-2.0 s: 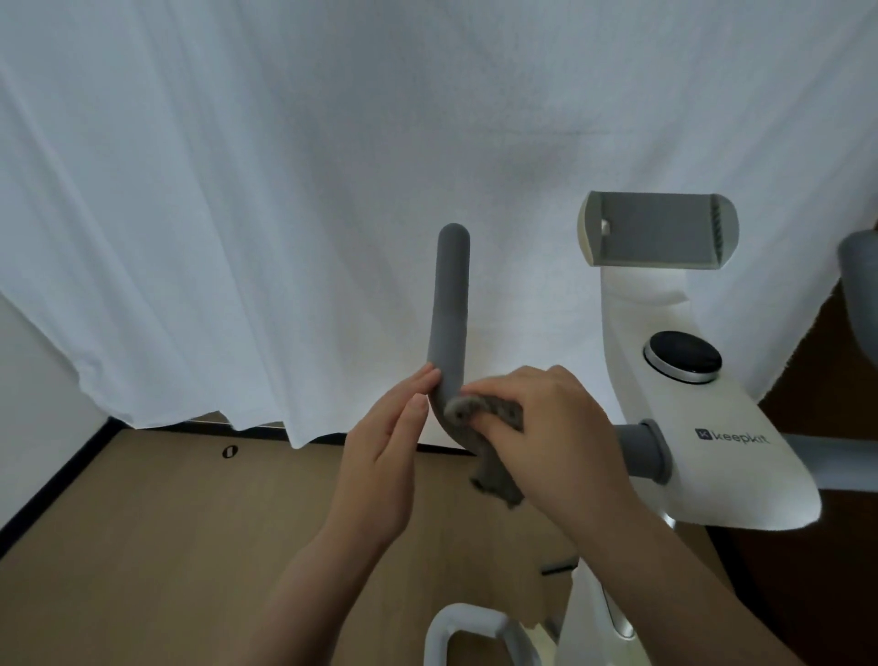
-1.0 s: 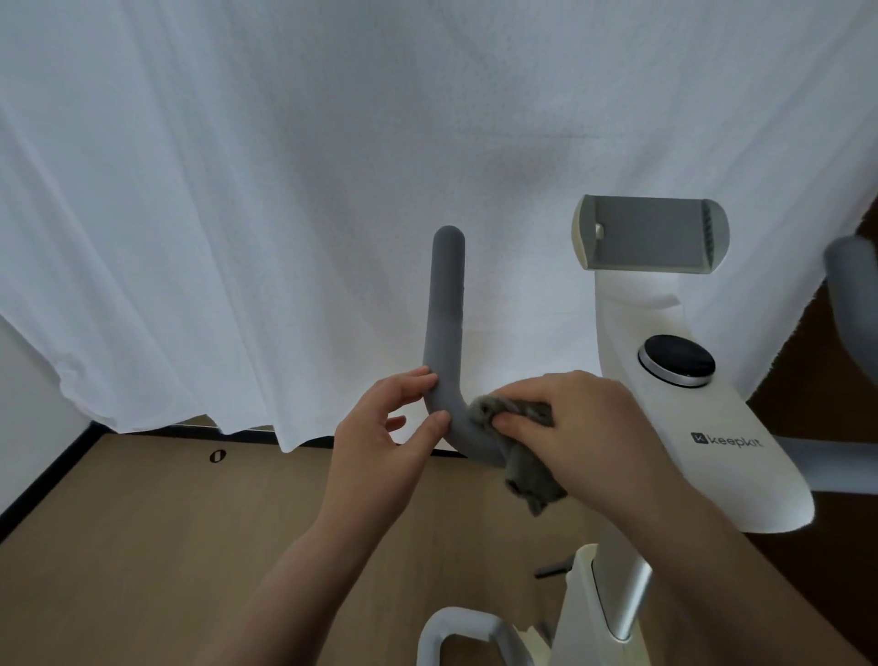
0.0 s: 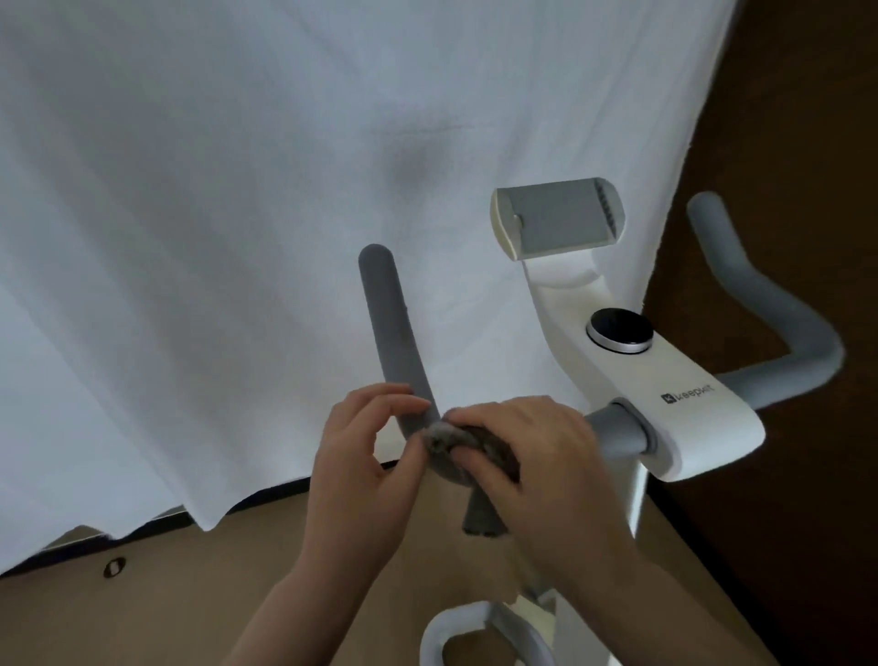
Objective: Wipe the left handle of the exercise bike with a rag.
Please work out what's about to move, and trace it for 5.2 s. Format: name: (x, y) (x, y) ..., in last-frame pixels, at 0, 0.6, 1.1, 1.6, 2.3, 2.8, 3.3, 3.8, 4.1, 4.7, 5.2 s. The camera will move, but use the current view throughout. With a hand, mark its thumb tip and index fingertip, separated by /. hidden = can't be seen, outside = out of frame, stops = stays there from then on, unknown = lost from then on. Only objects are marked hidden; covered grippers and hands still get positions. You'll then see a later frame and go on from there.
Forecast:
gray rag: (476, 467) (466, 464) (555, 455) (539, 457) (607, 460) (544, 463) (532, 446) (468, 445) (495, 451) (443, 430) (419, 420)
left hand: (426, 432)/(433, 410) (436, 433)/(449, 427) (449, 443)/(467, 445) (445, 445)/(469, 451) (449, 440)/(472, 449) (451, 439)/(469, 447) (449, 439)/(435, 374) (406, 435)/(403, 380) (404, 437)/(403, 383) (412, 439)/(409, 386) (383, 435)/(393, 395)
right hand: (455, 442)/(453, 424) (466, 434)/(468, 407) (551, 438)/(566, 405) (546, 439)/(550, 410) (611, 438)/(632, 413) (550, 460)/(551, 420) (514, 407)/(513, 396) (442, 407)/(442, 399) (461, 420)/(445, 416) (430, 388)/(431, 390) (392, 394)/(391, 380)

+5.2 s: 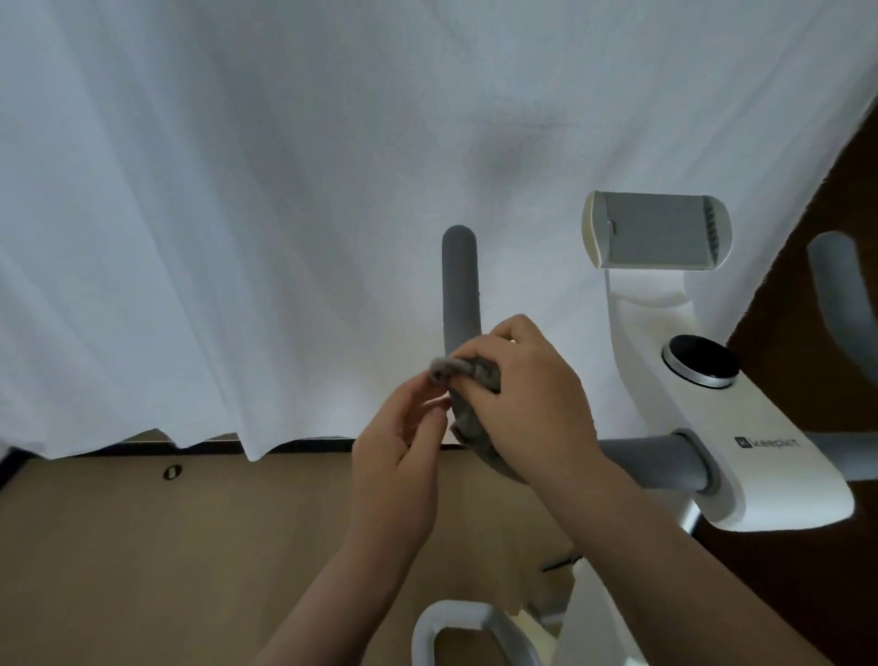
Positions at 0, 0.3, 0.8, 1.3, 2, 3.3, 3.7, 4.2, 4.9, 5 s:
gray rag: (471, 402) (452, 383) (474, 393) (470, 339) (480, 319) (475, 259) (459, 254) (448, 293) (463, 265) (458, 253)
left hand: (435, 408)/(453, 372) (435, 385)/(453, 350) (424, 349)/(455, 325) (426, 332)/(454, 306) (434, 315)/(459, 306) (430, 315)/(456, 304) (436, 331)/(457, 315) (440, 332)/(465, 328) stops
right hand: (451, 372)/(452, 358) (437, 367)/(437, 349) (460, 356)/(471, 351) (466, 312)/(468, 305) (475, 293)/(479, 277) (466, 220)/(467, 210) (454, 238)/(450, 221) (455, 293)/(436, 277) (454, 254)/(450, 234) (445, 231)/(445, 226)

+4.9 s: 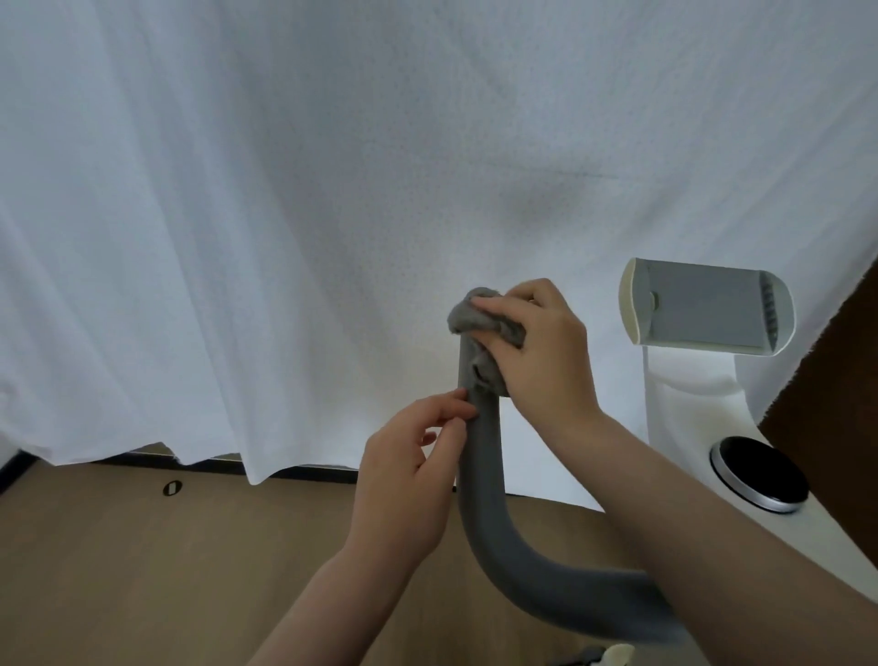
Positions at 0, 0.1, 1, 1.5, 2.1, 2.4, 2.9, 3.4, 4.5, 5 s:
gray rag: (484, 334) (480, 319) (489, 321) (491, 358) (484, 358) (471, 350) (474, 356) (505, 383) (495, 352) (503, 339)
left hand: (451, 419)/(481, 411) (450, 418)/(481, 409) (451, 418)/(481, 414) (445, 407)/(459, 389) (434, 387)/(457, 362) (430, 363)/(449, 343) (448, 366)/(466, 352) (473, 329)/(490, 304) (474, 324)/(476, 286) (473, 329)/(476, 288)
right hand: (476, 321)/(473, 298) (467, 294)/(468, 288) (485, 279)/(479, 296) (481, 333)/(481, 354) (477, 336)/(493, 307) (451, 340)/(467, 307) (452, 330)/(452, 318) (516, 318)/(521, 315) (499, 312)/(498, 298) (503, 315)/(495, 292)

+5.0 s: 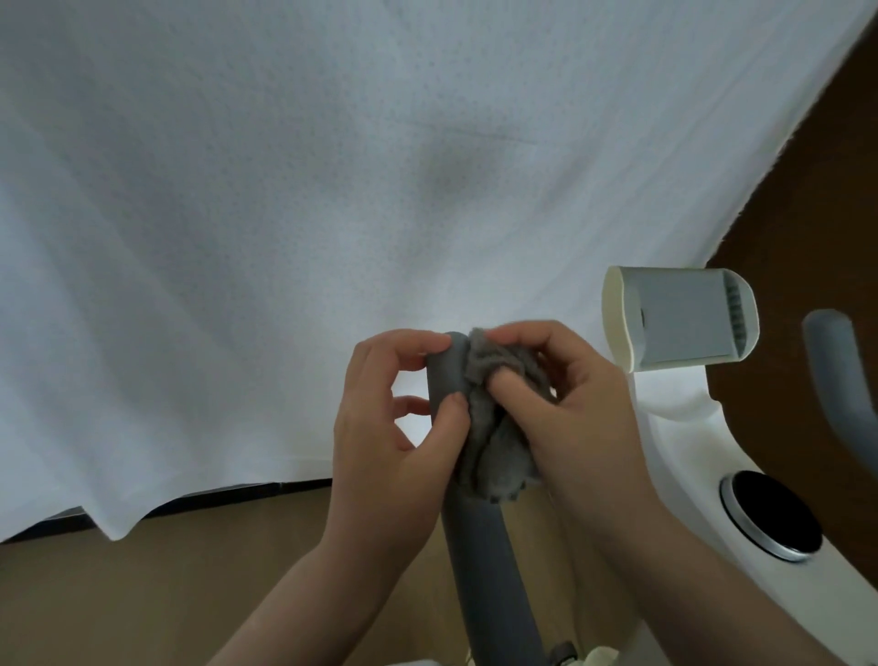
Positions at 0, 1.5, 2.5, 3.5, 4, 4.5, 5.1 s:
gray rag: (499, 415) (445, 410) (511, 442) (431, 387) (458, 373) (452, 379) (490, 356)
left hand: (452, 401)/(455, 346) (410, 395)/(420, 342) (490, 427)/(476, 364) (433, 412)/(443, 430) (459, 421)/(442, 392) (469, 455)/(445, 423) (468, 453)/(447, 425)
right hand: (490, 374)/(481, 348) (407, 404)/(416, 403) (496, 362)/(497, 349) (410, 365)/(387, 384) (407, 326)/(397, 346) (386, 368)/(391, 378) (473, 305)/(449, 308)

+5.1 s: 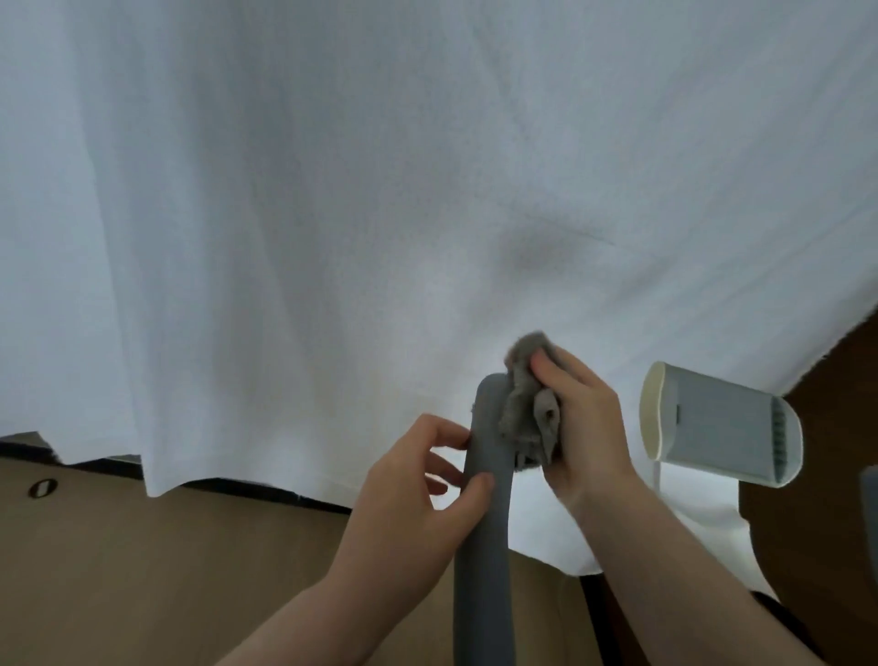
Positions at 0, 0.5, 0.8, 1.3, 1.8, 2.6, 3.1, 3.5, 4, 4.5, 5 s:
gray rag: (530, 402) (508, 441) (516, 513) (531, 598) (518, 618) (497, 559) (506, 616) (500, 610) outside outside outside
left hand: (492, 474)/(481, 444) (483, 483)/(487, 441) (470, 530)/(484, 475) (475, 579)/(500, 549) (461, 597)/(478, 589) (461, 514)/(477, 484) (474, 559)/(492, 495) (475, 557)/(503, 537) (477, 572)/(510, 556) outside outside
right hand: (526, 357)/(505, 356) (498, 405)/(502, 400) (494, 459)/(501, 433) (492, 528)/(504, 524) (474, 570)/(491, 570) (487, 537)/(494, 532) (519, 567)/(520, 555) (499, 587)/(495, 578) (479, 643)/(480, 624) outside outside

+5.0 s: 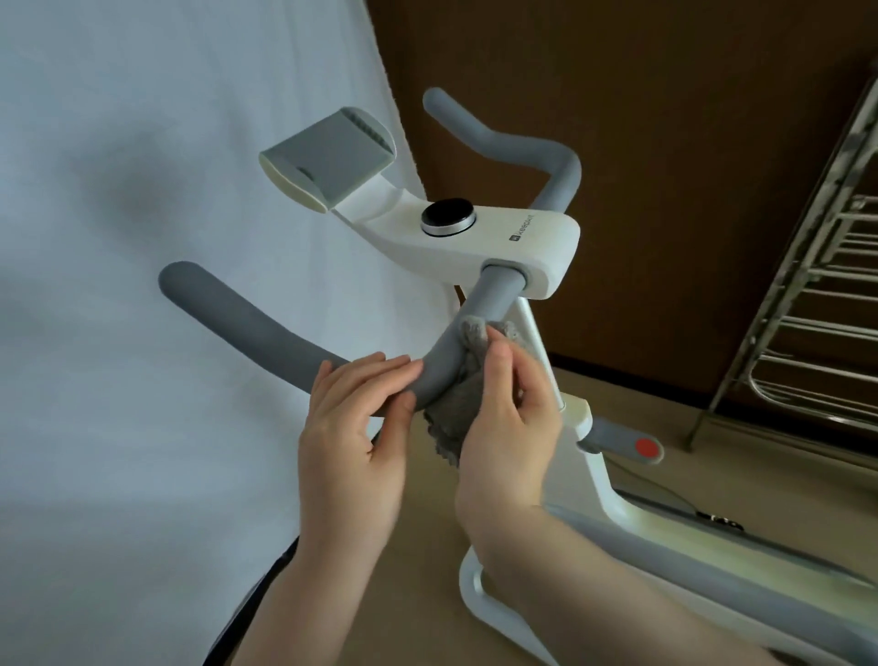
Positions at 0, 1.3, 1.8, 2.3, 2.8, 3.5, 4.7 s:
gray rag: (465, 391) (396, 436) (324, 432) (293, 425) (295, 421) (314, 434) (463, 385)
left hand: (402, 392)/(416, 363) (334, 400)/(373, 367) (273, 374)/(309, 347) (243, 365)/(279, 344) (252, 356)/(291, 345) (286, 367)/(320, 352) (369, 380)/(393, 359)
right hand: (499, 339)/(487, 320) (436, 410)/(456, 410) (365, 421)/(390, 428) (327, 410)/(338, 426) (339, 416)/(348, 414) (351, 421)/(360, 419) (472, 345)/(489, 330)

